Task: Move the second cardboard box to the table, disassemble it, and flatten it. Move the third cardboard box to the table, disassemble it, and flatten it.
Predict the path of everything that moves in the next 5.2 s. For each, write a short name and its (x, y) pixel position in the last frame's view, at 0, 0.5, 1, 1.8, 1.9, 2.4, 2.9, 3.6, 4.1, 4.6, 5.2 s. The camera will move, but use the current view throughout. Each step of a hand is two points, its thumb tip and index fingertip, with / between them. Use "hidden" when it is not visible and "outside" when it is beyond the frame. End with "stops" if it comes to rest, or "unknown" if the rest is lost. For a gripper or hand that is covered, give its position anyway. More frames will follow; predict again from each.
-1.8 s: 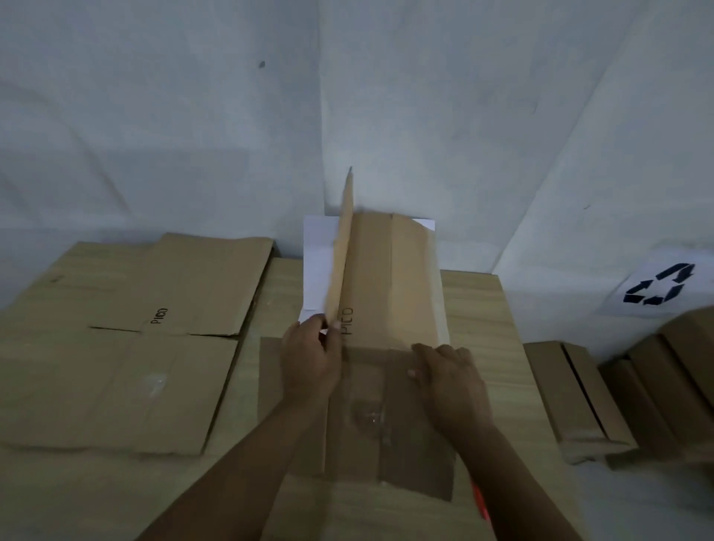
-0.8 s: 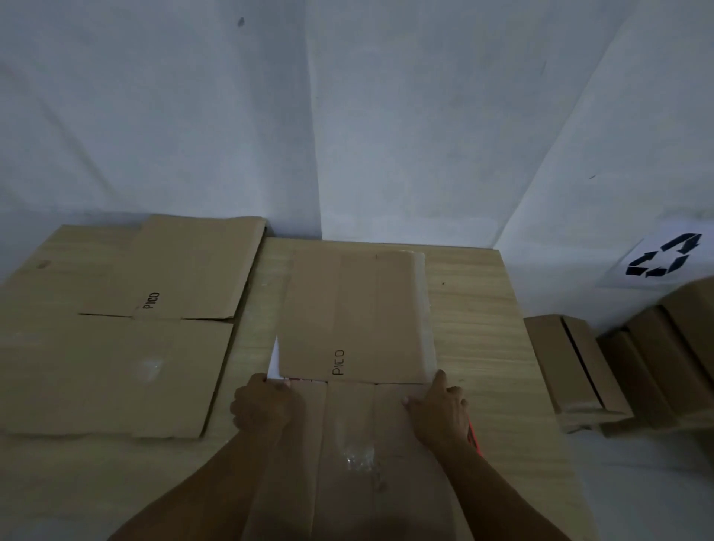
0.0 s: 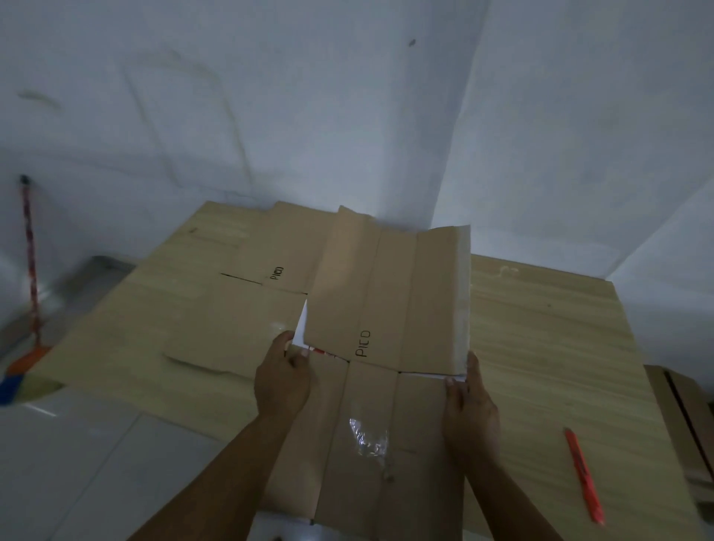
flattened brown PICO cardboard box: (377, 368) (280, 329) (274, 306) (282, 297) (278, 292) (287, 280) stops
left hand: (299, 348)/(297, 335) (194, 324)/(201, 297) (206, 293)/(202, 277) (214, 286)/(213, 278) (214, 277)/(216, 268) (320, 323)/(333, 318) (457, 452)/(484, 414) outside outside outside outside
right hand: (450, 383)/(473, 354) (332, 337)/(356, 312) (308, 308)/(341, 293) (314, 296)/(352, 285) (322, 294)/(352, 287) (396, 381)/(415, 388) outside outside outside outside outside

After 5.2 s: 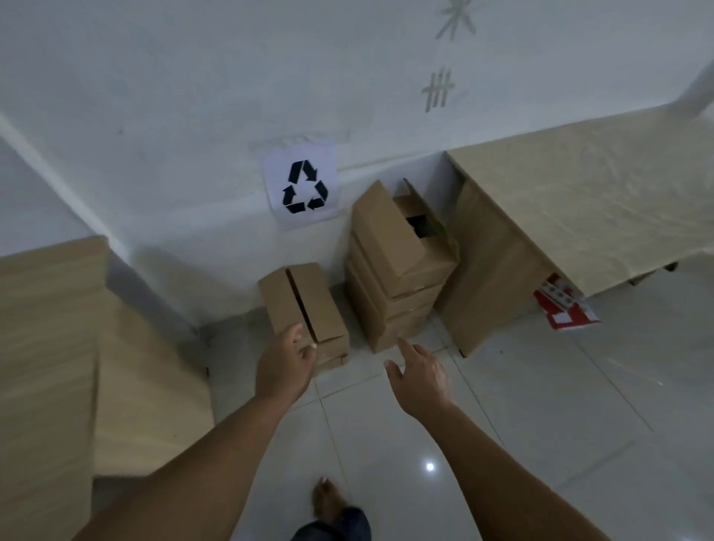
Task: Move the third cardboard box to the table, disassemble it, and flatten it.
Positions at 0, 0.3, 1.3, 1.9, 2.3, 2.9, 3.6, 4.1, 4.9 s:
brown cardboard box with red and white interior: (303, 308) (303, 308) (302, 310) (293, 269) (271, 267) (235, 368) outside outside outside
left hand: (312, 343)/(301, 324) (304, 326)/(287, 314) (295, 328)/(277, 336) (278, 290)/(260, 293) (247, 291)/(224, 299) (191, 422)/(161, 429) outside outside outside
right hand: (389, 356)/(399, 336) (356, 326)/(371, 306) (319, 320)/(333, 307) (314, 284)/(335, 264) (302, 283)/(331, 257) (277, 400)/(315, 343) outside/(19, 461) outside outside

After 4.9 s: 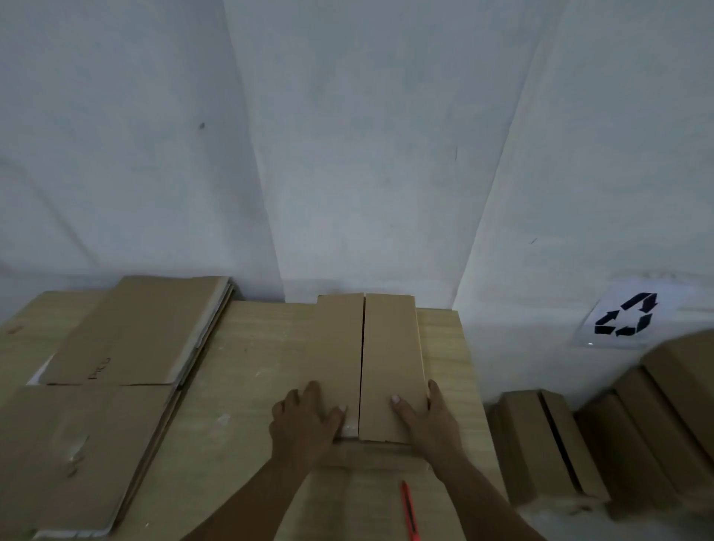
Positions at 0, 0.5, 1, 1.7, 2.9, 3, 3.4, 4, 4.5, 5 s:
brown cardboard box with red and white interior: (364, 368) (377, 344) (353, 337) (319, 329) (335, 356) stops
red utility knife: (409, 511) (409, 511) (409, 511) (409, 511) (398, 527) (397, 532) (374, 455) (343, 428) (338, 424) (380, 429)
left hand: (342, 402)/(314, 381) (364, 374)/(338, 362) (312, 357)/(326, 372) (326, 371)/(287, 330) (283, 400)/(276, 378) (282, 402)/(277, 379) (283, 406)/(276, 382) (285, 405)/(278, 381) stops
right hand: (394, 395)/(428, 378) (416, 344)/(421, 339) (361, 336)/(384, 319) (358, 396)/(368, 389) (392, 537)/(410, 518) outside/(405, 517) (372, 478)/(371, 476) (349, 442)/(348, 429) (343, 441)/(339, 419) (387, 456)/(386, 432)

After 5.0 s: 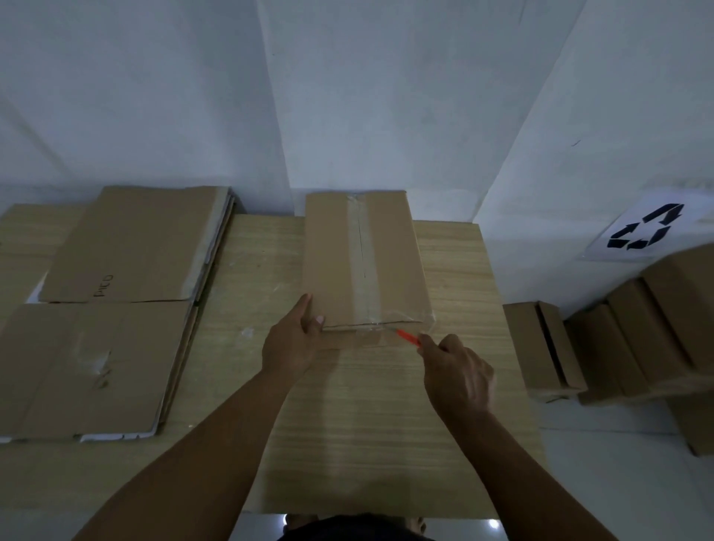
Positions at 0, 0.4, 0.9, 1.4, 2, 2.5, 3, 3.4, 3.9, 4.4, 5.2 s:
brown cardboard box with red and white interior: (365, 267) (365, 267) (361, 275) (363, 271) (363, 269) (364, 268) (374, 276) (376, 278) (367, 304) (362, 312) (363, 312)
red utility knife: (411, 338) (436, 347) (386, 263) (363, 201) (353, 200) (363, 266) (373, 323) (383, 342) (414, 248) (382, 199) (367, 211)
left hand: (319, 314)/(305, 291) (322, 317)/(307, 293) (331, 312)/(317, 271) (332, 282)/(316, 265) (331, 282)/(322, 260) (327, 280)/(320, 264) (333, 284)/(325, 263) (332, 287)/(325, 265) (322, 301)/(315, 284) (330, 228)/(329, 212) (331, 222)/(336, 224)
right hand: (422, 361)/(421, 340) (448, 360)/(451, 345) (395, 280)/(400, 260) (376, 222)/(371, 204) (364, 219)/(359, 209) (375, 275)/(363, 267) (385, 339)/(377, 331) (390, 356)/(385, 330) (431, 257)/(422, 251) (396, 200)/(383, 203) (376, 206)/(358, 214)

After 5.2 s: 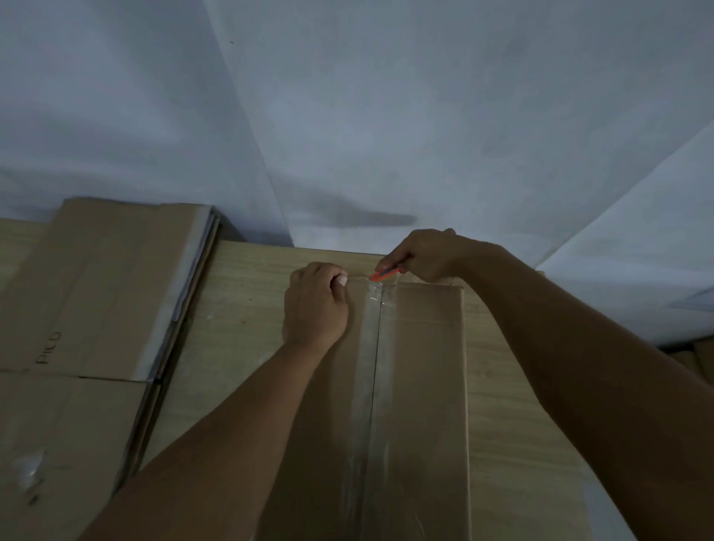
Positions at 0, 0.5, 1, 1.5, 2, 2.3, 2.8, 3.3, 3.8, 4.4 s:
brown cardboard box with red and white interior: (371, 411) (370, 415) (368, 415) (373, 412) (373, 412) (373, 412) (375, 416) (377, 412) (377, 415) (410, 416)
red utility knife: (386, 274) (423, 280) (461, 275) (528, 495) outside outside stops
left hand: (335, 280)/(343, 283) (336, 281)/(341, 286) (341, 288)/(340, 273) (343, 398)/(338, 373) (329, 469)/(320, 418) (321, 466)/(323, 422) (322, 472)/(325, 428) (347, 366)/(346, 326) (345, 364)/(340, 323) (373, 378)/(338, 340)
right hand: (401, 258)/(376, 267) (434, 257)/(410, 275) (489, 284)/(467, 260) (528, 494)/(527, 464) outside/(524, 539) (405, 509)/(438, 466) (370, 526)/(427, 452) (398, 336)/(422, 301) (394, 297)/(407, 307) (472, 385)/(506, 370)

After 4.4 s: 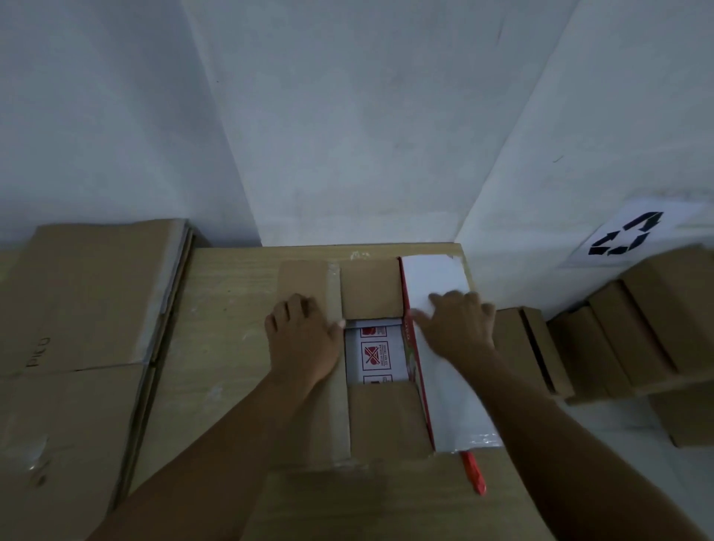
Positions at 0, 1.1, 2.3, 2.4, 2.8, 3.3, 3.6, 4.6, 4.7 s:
brown cardboard box with red and white interior: (375, 359) (336, 352) (338, 370) (338, 373) (334, 372) (335, 368) (341, 370) (334, 375) (335, 374)
left hand: (340, 319)/(310, 299) (259, 366)/(226, 359) (268, 418)/(235, 378) (268, 421)/(239, 383) (265, 365)/(243, 335) (256, 352)/(243, 328) (261, 355)/(249, 328) (159, 438)/(166, 415) (146, 449)/(150, 424)
right hand: (412, 309)/(436, 300) (392, 333)/(406, 308) (338, 525)/(332, 463) (336, 519)/(334, 466) (338, 355)/(340, 328) (359, 270)/(357, 266) (358, 252)/(361, 226) (191, 512)/(183, 443) (206, 491)/(190, 433)

